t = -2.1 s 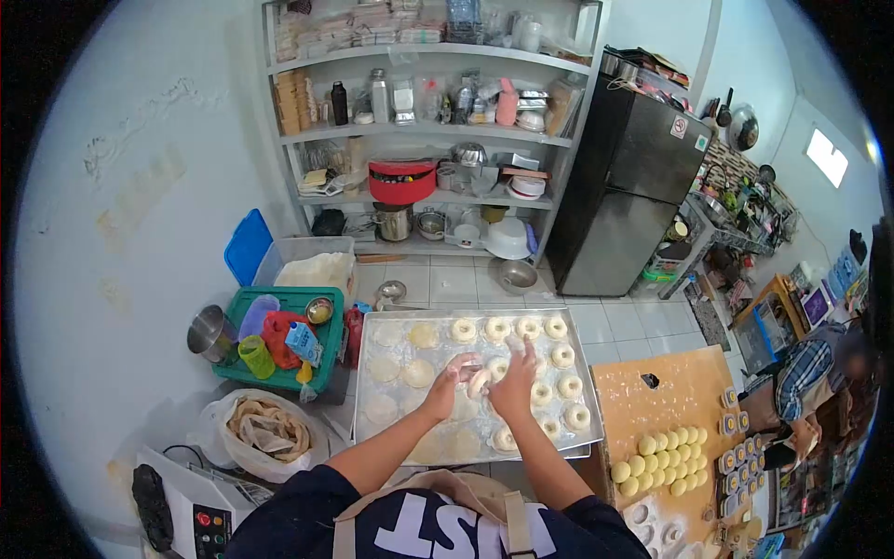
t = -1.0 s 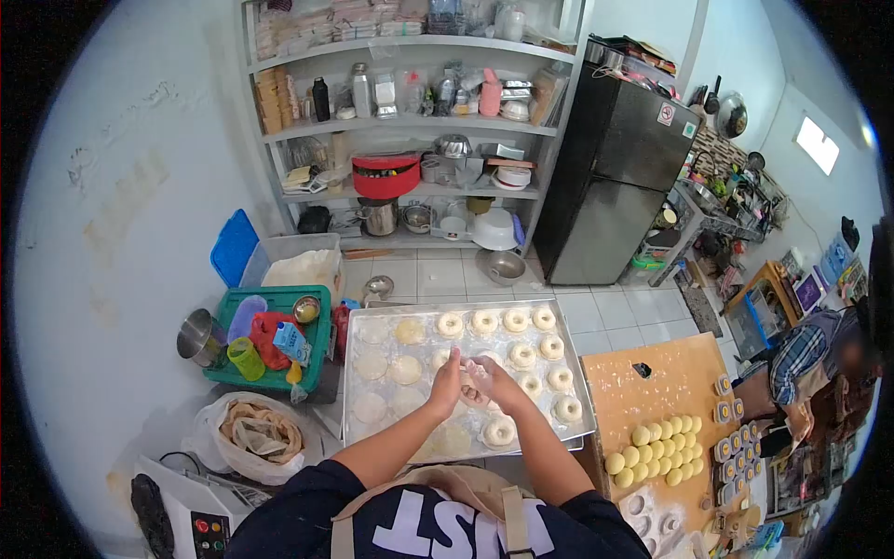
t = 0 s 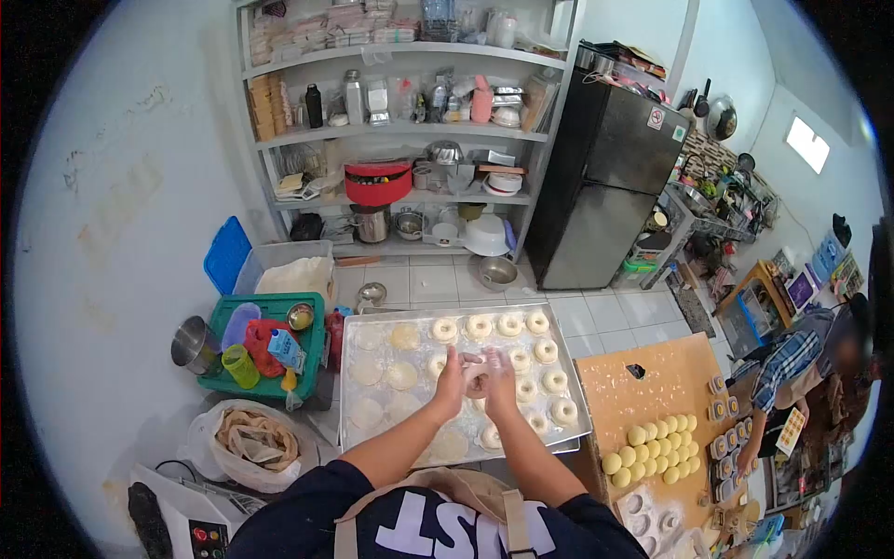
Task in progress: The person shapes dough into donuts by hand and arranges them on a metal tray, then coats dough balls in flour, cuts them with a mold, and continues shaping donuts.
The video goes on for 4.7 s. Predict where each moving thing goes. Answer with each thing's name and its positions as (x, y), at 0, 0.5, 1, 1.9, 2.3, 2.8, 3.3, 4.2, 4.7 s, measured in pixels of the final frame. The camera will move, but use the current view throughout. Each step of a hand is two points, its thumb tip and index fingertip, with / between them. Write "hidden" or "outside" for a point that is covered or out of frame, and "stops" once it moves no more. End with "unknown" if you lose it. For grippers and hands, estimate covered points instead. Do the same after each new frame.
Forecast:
ring-shaped dough donut: (476, 379) (470, 383) (474, 378) (448, 406) stops
left hand: (447, 345)/(477, 361) (455, 346)/(476, 367) (454, 349)/(477, 366) (432, 381)/(441, 392) (439, 383)/(433, 388) (440, 421)/(439, 405) (445, 422)/(443, 393) (615, 486)/(642, 458) (639, 527)/(670, 502)
right hand: (487, 350)/(482, 351) (481, 358)/(477, 360) (489, 361)/(483, 360) (456, 387)/(460, 391) (454, 395)/(462, 388) (463, 416)/(451, 401) (468, 404)/(464, 381) outside outside

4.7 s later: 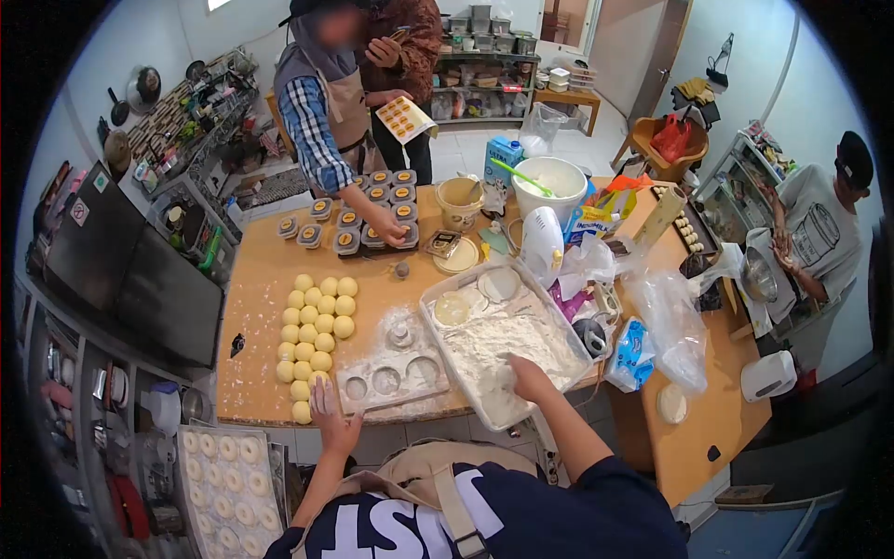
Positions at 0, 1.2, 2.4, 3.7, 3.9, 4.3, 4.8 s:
ring-shaped dough donut: (504, 376) (414, 367) hidden hidden hidden hidden hidden
small round donut press: (400, 331) (400, 331) (372, 379) (376, 382) (375, 382) (376, 368) (374, 382)
left hand: (361, 413)/(328, 383) (366, 413)/(361, 370) (359, 404)/(361, 365) (362, 403)/(361, 365) (359, 401)/(360, 365) stops
right hand: (511, 386)/(508, 373) (408, 379)/(406, 356) (383, 378)/(379, 374) (382, 381)/(382, 379) (382, 380)/(382, 379) (384, 369)/(379, 364) (385, 381)/(381, 378)

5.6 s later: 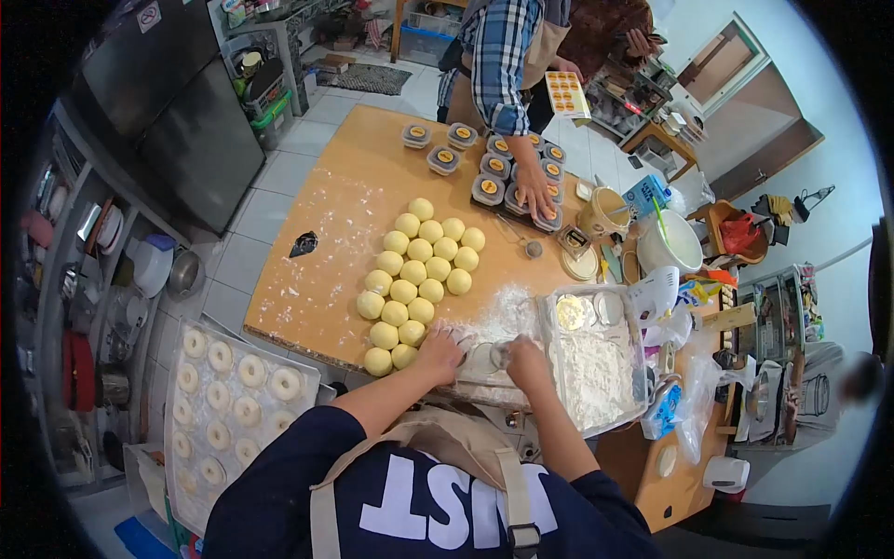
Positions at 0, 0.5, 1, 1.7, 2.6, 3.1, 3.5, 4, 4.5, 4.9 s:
small round donut press: (501, 355) (484, 359) (484, 359) (484, 358) (491, 359) (483, 358) (502, 328) (511, 317) stops
left hand: (454, 365)/(470, 336) (454, 363)/(472, 334) (454, 363)/(472, 336) (452, 375)/(473, 335) (454, 364)/(471, 336) (456, 369)/(473, 334) (454, 365)/(471, 334) (455, 379)/(471, 333) stops
right hand: (509, 358)/(507, 352) (496, 363)/(491, 358) (496, 360)/(491, 356) (497, 363)/(491, 359) (499, 360)/(497, 357) (494, 363)/(489, 359) (505, 332)/(502, 321) (498, 369)/(500, 358) (497, 370)/(497, 361) (515, 350)/(517, 339)

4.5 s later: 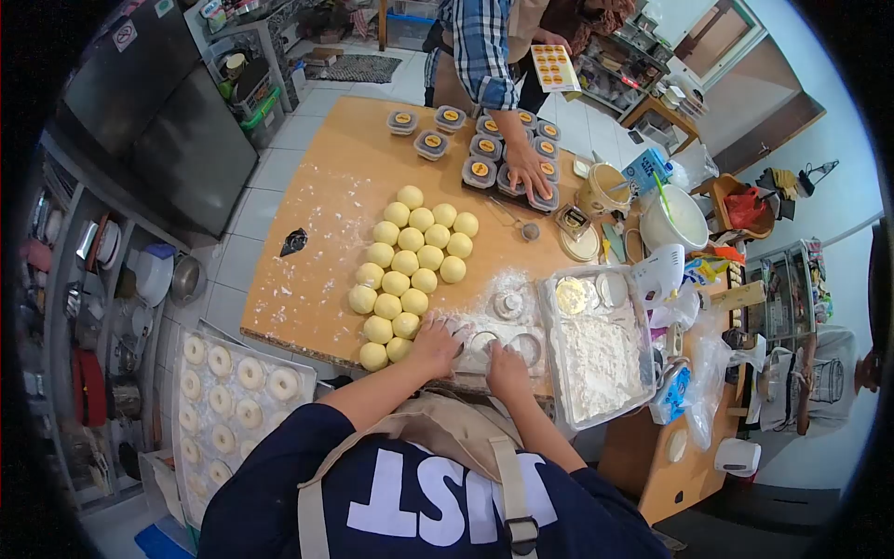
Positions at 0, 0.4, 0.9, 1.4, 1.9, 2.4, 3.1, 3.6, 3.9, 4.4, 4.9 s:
ring-shaped dough donut: (482, 347) (482, 347) (487, 348) (480, 350) (567, 328) (554, 318) (507, 292) (225, 455) (216, 513) (231, 530) (230, 515)
white three-hole mold plate: (482, 352) (483, 349) (431, 285) (422, 313) (482, 352) (474, 337) stops
left hand: (452, 375)/(467, 325) (455, 373)/(460, 332) (409, 355)/(384, 299) (402, 374)/(375, 319) (447, 390)/(449, 348) (548, 333)/(538, 299) (499, 298)/(481, 274) (207, 484)/(210, 447) (206, 542)/(200, 510) (212, 550)/(207, 514) (212, 531)/(219, 510)
right hand: (495, 360)/(495, 350) (513, 338)/(515, 327) (509, 346)/(505, 335) (491, 352)/(492, 341) (568, 325)/(566, 313) (553, 328)/(560, 304) (500, 295)/(517, 259) (223, 449)/(191, 421) (212, 512)/(176, 487) (221, 526)/(185, 515) (219, 527)/(212, 515)

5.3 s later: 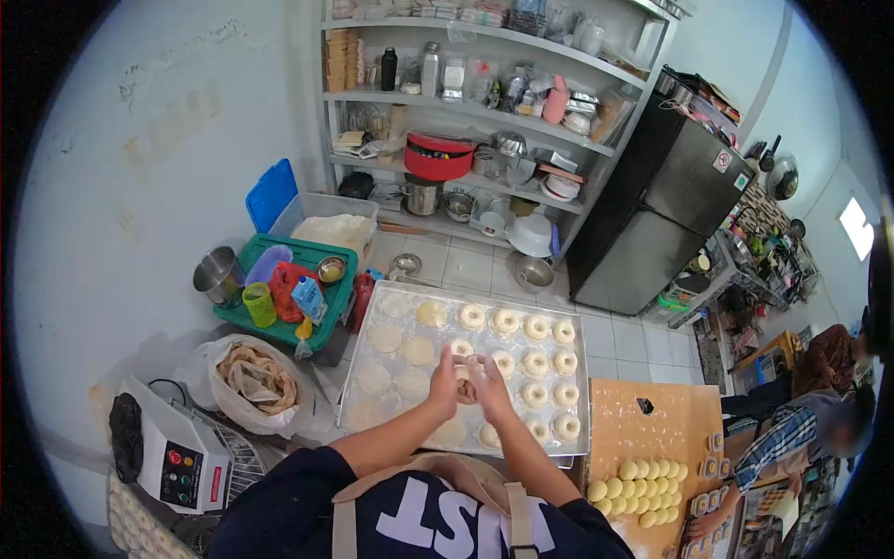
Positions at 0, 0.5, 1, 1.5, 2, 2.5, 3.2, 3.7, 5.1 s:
ring-shaped dough donut: (465, 382) (478, 377) (478, 386) (474, 384) (449, 430) (450, 425) (451, 425) (450, 427) hidden
left hand: (442, 346)/(467, 361) (447, 345)/(479, 361) (470, 352)/(483, 371) (454, 352)/(475, 363) (436, 401)/(449, 413) (445, 433)/(444, 419) (433, 439)/(447, 415) (437, 440)/(452, 420) (587, 513)/(627, 492)
right hand: (476, 357)/(476, 355) (507, 353)/(498, 349) (490, 357)/(485, 360) (494, 360)/(485, 360) (457, 412)/(460, 413) (465, 423)/(466, 416) (468, 436)/(454, 427) (472, 436)/(459, 425) outside

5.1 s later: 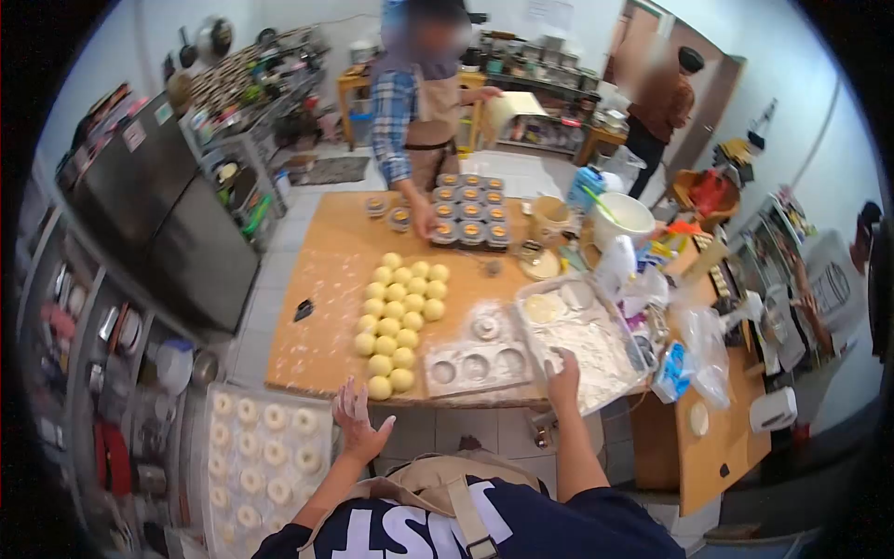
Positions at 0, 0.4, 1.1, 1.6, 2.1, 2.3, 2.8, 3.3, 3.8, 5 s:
pale yellow dough ball: (365, 344) (365, 344) (365, 344) (363, 343) (367, 350) (364, 344) (422, 300) (566, 373) (553, 367) (599, 331)
left hand: (389, 422)/(361, 387) (455, 386)/(442, 343) (386, 366)/(361, 336) (336, 375)/(318, 347) (308, 380)/(289, 355) (313, 377)/(296, 353) (352, 362)/(339, 335) (440, 337)/(404, 313) (416, 352)/(419, 354) (422, 350)/(428, 353)
right hand: (544, 364)/(554, 349) (585, 354)/(612, 347) (581, 363)/(585, 340) (376, 349)/(362, 341) (359, 349)/(354, 346) (359, 348)/(348, 341) (418, 307)/(418, 280) (572, 379)/(573, 357) (557, 374)/(546, 367) (596, 351)/(612, 333)

